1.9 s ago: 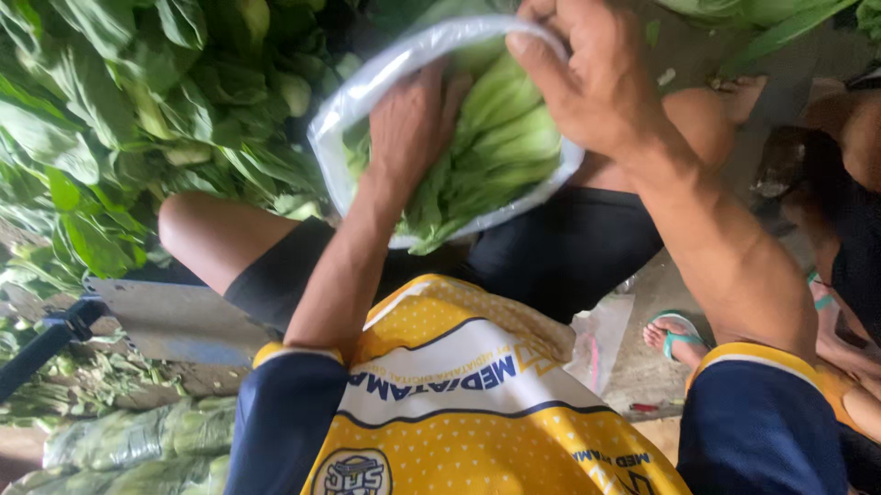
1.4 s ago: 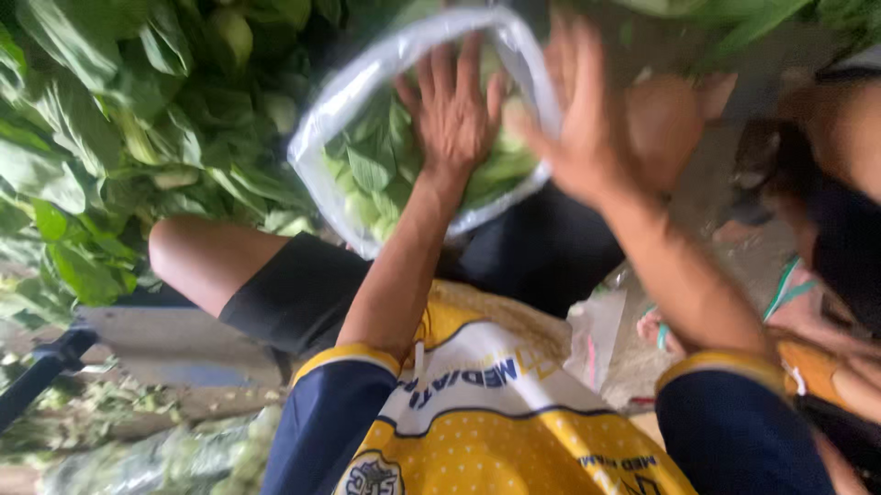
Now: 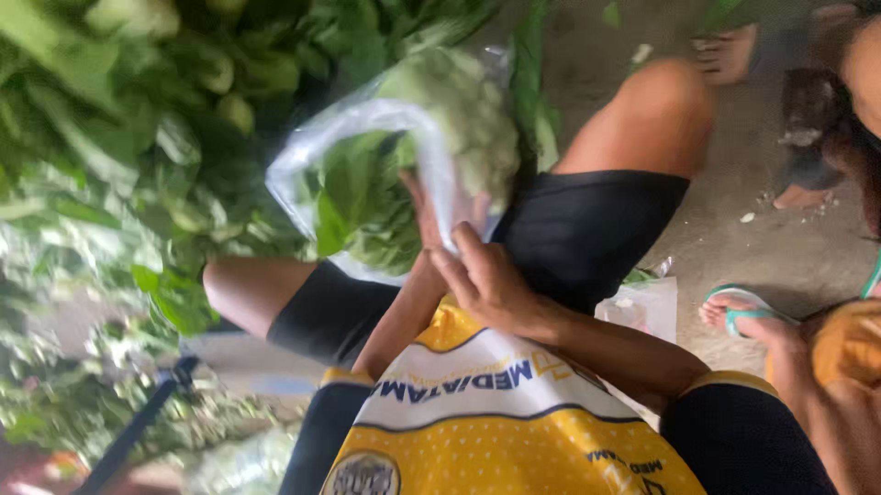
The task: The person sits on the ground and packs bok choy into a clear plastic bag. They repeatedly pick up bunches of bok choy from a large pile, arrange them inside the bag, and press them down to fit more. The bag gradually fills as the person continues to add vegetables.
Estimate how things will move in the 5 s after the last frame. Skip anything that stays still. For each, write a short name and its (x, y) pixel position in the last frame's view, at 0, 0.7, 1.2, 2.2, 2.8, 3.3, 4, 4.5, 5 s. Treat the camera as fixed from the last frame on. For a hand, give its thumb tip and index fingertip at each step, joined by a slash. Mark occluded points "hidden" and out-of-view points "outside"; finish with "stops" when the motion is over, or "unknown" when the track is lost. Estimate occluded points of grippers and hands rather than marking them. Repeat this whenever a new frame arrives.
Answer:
clear plastic bag: (399, 165) (366, 163) (358, 188) (271, 174) stops
bunch of bok choy: (379, 193) (419, 154) (402, 163) (375, 141) stops
bok choy head: hidden hidden hidden (348, 236) (351, 193) (342, 213) (325, 194) (290, 203) (313, 217)
bok choy head: hidden hidden hidden outside outside outside (404, 178) (340, 151) (352, 179)
bok choy head: hidden hidden hidden hidden hidden outside outside outside (358, 136)
left hand: (487, 191)/(450, 150) (301, 227)/(284, 219) (330, 271)/(338, 257) (408, 224)/(353, 184) (390, 187)/(346, 140) (380, 197)/(354, 180) (383, 223)/(355, 127) (347, 200)/(309, 141) (348, 216)/(333, 150)
right hand: (440, 255)/(450, 243) (499, 35)/(510, 16) outside outside outside outside unknown

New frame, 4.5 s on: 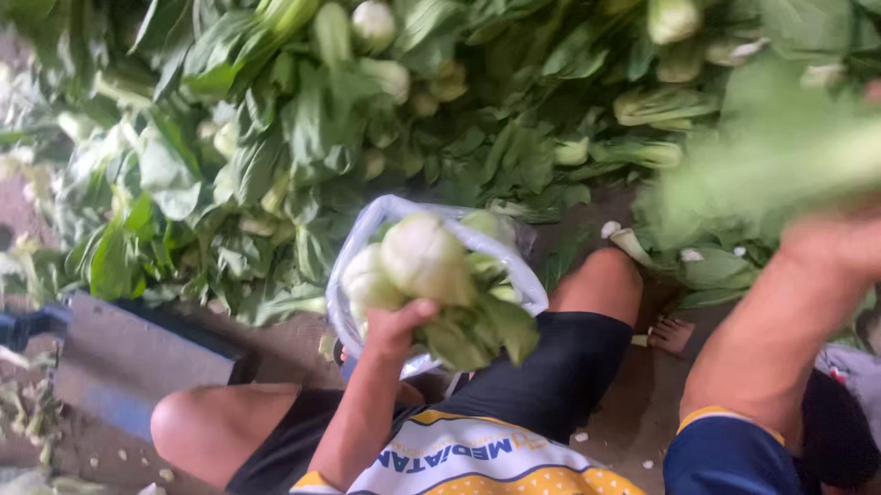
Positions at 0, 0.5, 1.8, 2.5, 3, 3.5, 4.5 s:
clear plastic bag: (434, 268) (434, 268) (434, 268) (434, 268) (434, 268) (434, 268) (398, 264)
bok choy head: (374, 282) (400, 306) (317, 350) (325, 315) (324, 334) (450, 334) (395, 324)
bok choy head: (438, 272) (447, 299) (355, 371) (368, 320) (376, 320) (464, 297) (393, 300)
bok choy head: (778, 165) (517, 291) (420, 400) (434, 329) (431, 307) (482, 278) (394, 266)
bok choy head: hidden hidden hidden (723, 227) (479, 304) (488, 289) (378, 240)
left hand: (429, 309)/(411, 250) (439, 324)/(436, 269) (341, 391)/(378, 375) (355, 356)/(378, 306) (375, 358)/(385, 291) (460, 398)/(427, 302) (357, 235)/(349, 230)
right hand: (825, 170)/outside (520, 299)/(527, 223) (659, 158)/(675, 116) (823, 240)/(781, 173) (485, 314)/(532, 257) (449, 381)/(514, 280) (398, 283)/(363, 248)

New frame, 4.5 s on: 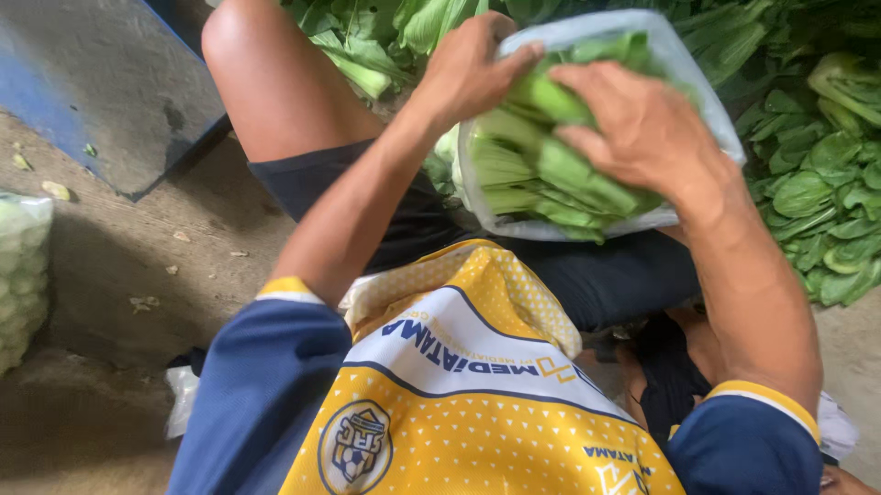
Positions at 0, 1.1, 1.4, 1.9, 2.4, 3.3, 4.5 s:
clear plastic bag: (599, 124) (601, 130) (590, 128) (584, 136) (604, 169) (635, 192) (623, 152)
bok choy head: (537, 186) (549, 182) (557, 173) (546, 189) (525, 224) (521, 191) hidden
bok choy head: (551, 158) (582, 150) (570, 154) (560, 168) (550, 190) (533, 172) hidden
bok choy head: (564, 117) (588, 118) (584, 122) (576, 137) (568, 160) (554, 142) hidden
bok choy head: (585, 76) (601, 86) (590, 88) (590, 105) (590, 124) (585, 101) hidden
right hand: (564, 141)/(562, 75) (491, 171)/(504, 143) (507, 212)/(498, 192) (486, 222)/(490, 191) (628, 208)/(656, 195) (726, 201)/(739, 198) unknown

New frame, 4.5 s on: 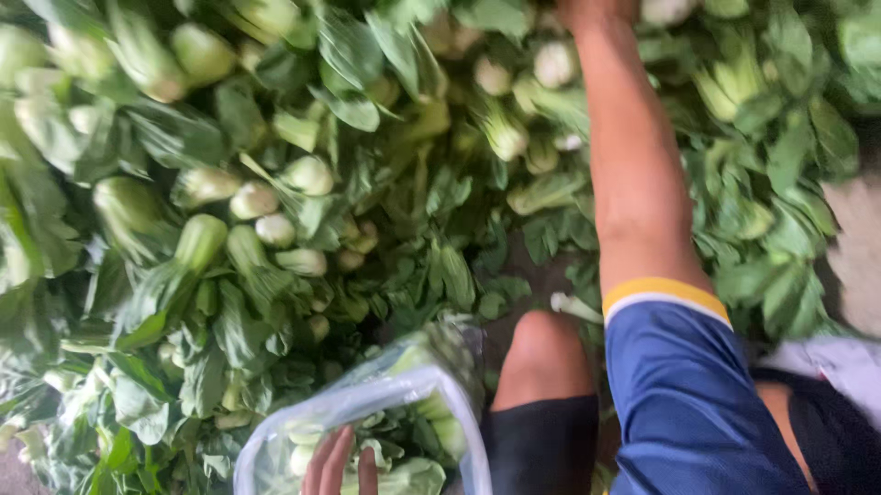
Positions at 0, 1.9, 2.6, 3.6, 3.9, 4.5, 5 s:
clear plastic bag: (369, 419) (347, 467) stops
large bok choy head: hidden (365, 438) (319, 409) outside outside outside outside
bok choy head with loose leaves: hidden outside (500, 185) (434, 289) (377, 305) (418, 289) (369, 287)
left hand: (368, 446)/(346, 425) (354, 465)/(317, 382) (353, 446)/(325, 354) outside/(229, 463) outside/(226, 448) outside outside/(238, 468)

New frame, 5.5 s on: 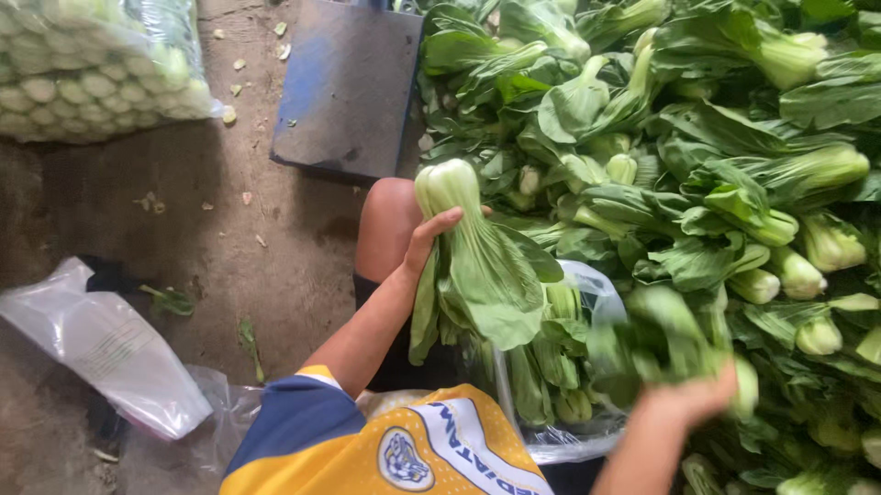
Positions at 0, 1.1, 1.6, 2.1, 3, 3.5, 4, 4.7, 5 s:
clear plastic bag: (557, 360) (557, 360) (557, 360) (557, 360) (557, 360) (557, 360) (557, 360) (536, 395) (509, 363)
large bok choy head: (471, 247) (451, 310) (473, 367) (600, 485) (537, 449) (552, 449) (529, 415) outside (616, 493)
bok choy head: outside outside outside outside (560, 489) (640, 454) (592, 460) outside outside
left hand: (456, 212)/(485, 211) (451, 311)/(478, 269) (514, 342)/(538, 292) outside/(642, 459) (541, 490)/(578, 439) (574, 482)/(611, 432) (506, 455)/(538, 436) (528, 340)/(552, 305) (532, 490)/(581, 410)
right hand: (727, 354)/(710, 328) outside outside outside outside outside outside outside outside

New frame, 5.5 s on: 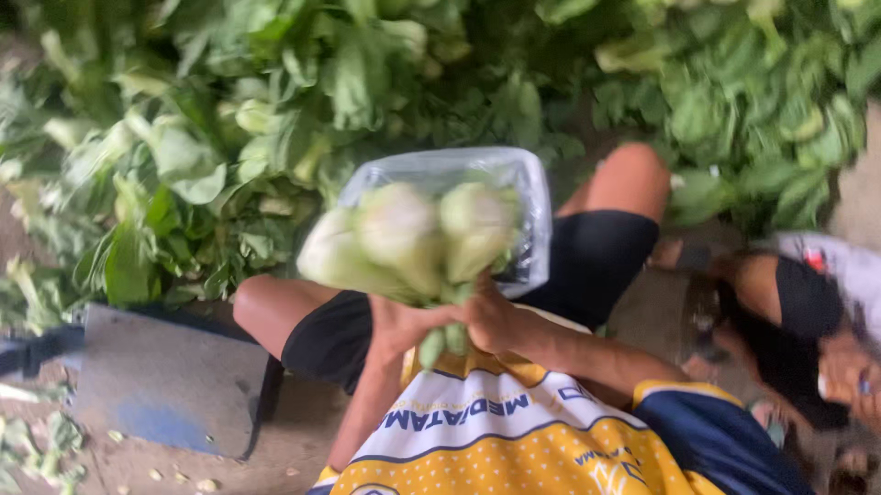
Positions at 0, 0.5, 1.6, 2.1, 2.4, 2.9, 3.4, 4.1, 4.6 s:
clear plastic bag: (447, 213) (470, 231) (436, 236) (434, 241) (428, 245) (416, 243) (432, 236) (458, 226) (472, 223)
large bok choy head: (351, 261) (332, 226) (453, 212) (443, 214) (433, 215) (418, 220) (432, 212) (430, 197) (431, 198)
bok choy head: (406, 241) (407, 227) (485, 237) (498, 234) (471, 239) (457, 240) (491, 250) (485, 230) (499, 220)
bok choy head: (475, 234) (466, 246) (486, 271) (515, 264) (476, 269) (487, 276) (501, 284) (495, 265) (507, 256)
left hand: (458, 306)/(422, 254) (415, 292)/(348, 226) (475, 202)/(468, 177) (527, 248)/(522, 208) (513, 281)/(526, 259) (510, 280)/(520, 253) (507, 207)/(506, 179) (496, 191)/(491, 149) (508, 181)/(490, 135)
right hand: (438, 317)/(439, 271) (549, 205)/(558, 208) (546, 183)/(548, 186) (546, 189)/(550, 186) (547, 266)/(549, 254) (517, 292)/(515, 286) (543, 267)/(544, 263) (507, 140)/(514, 135) (511, 131)/(519, 126)

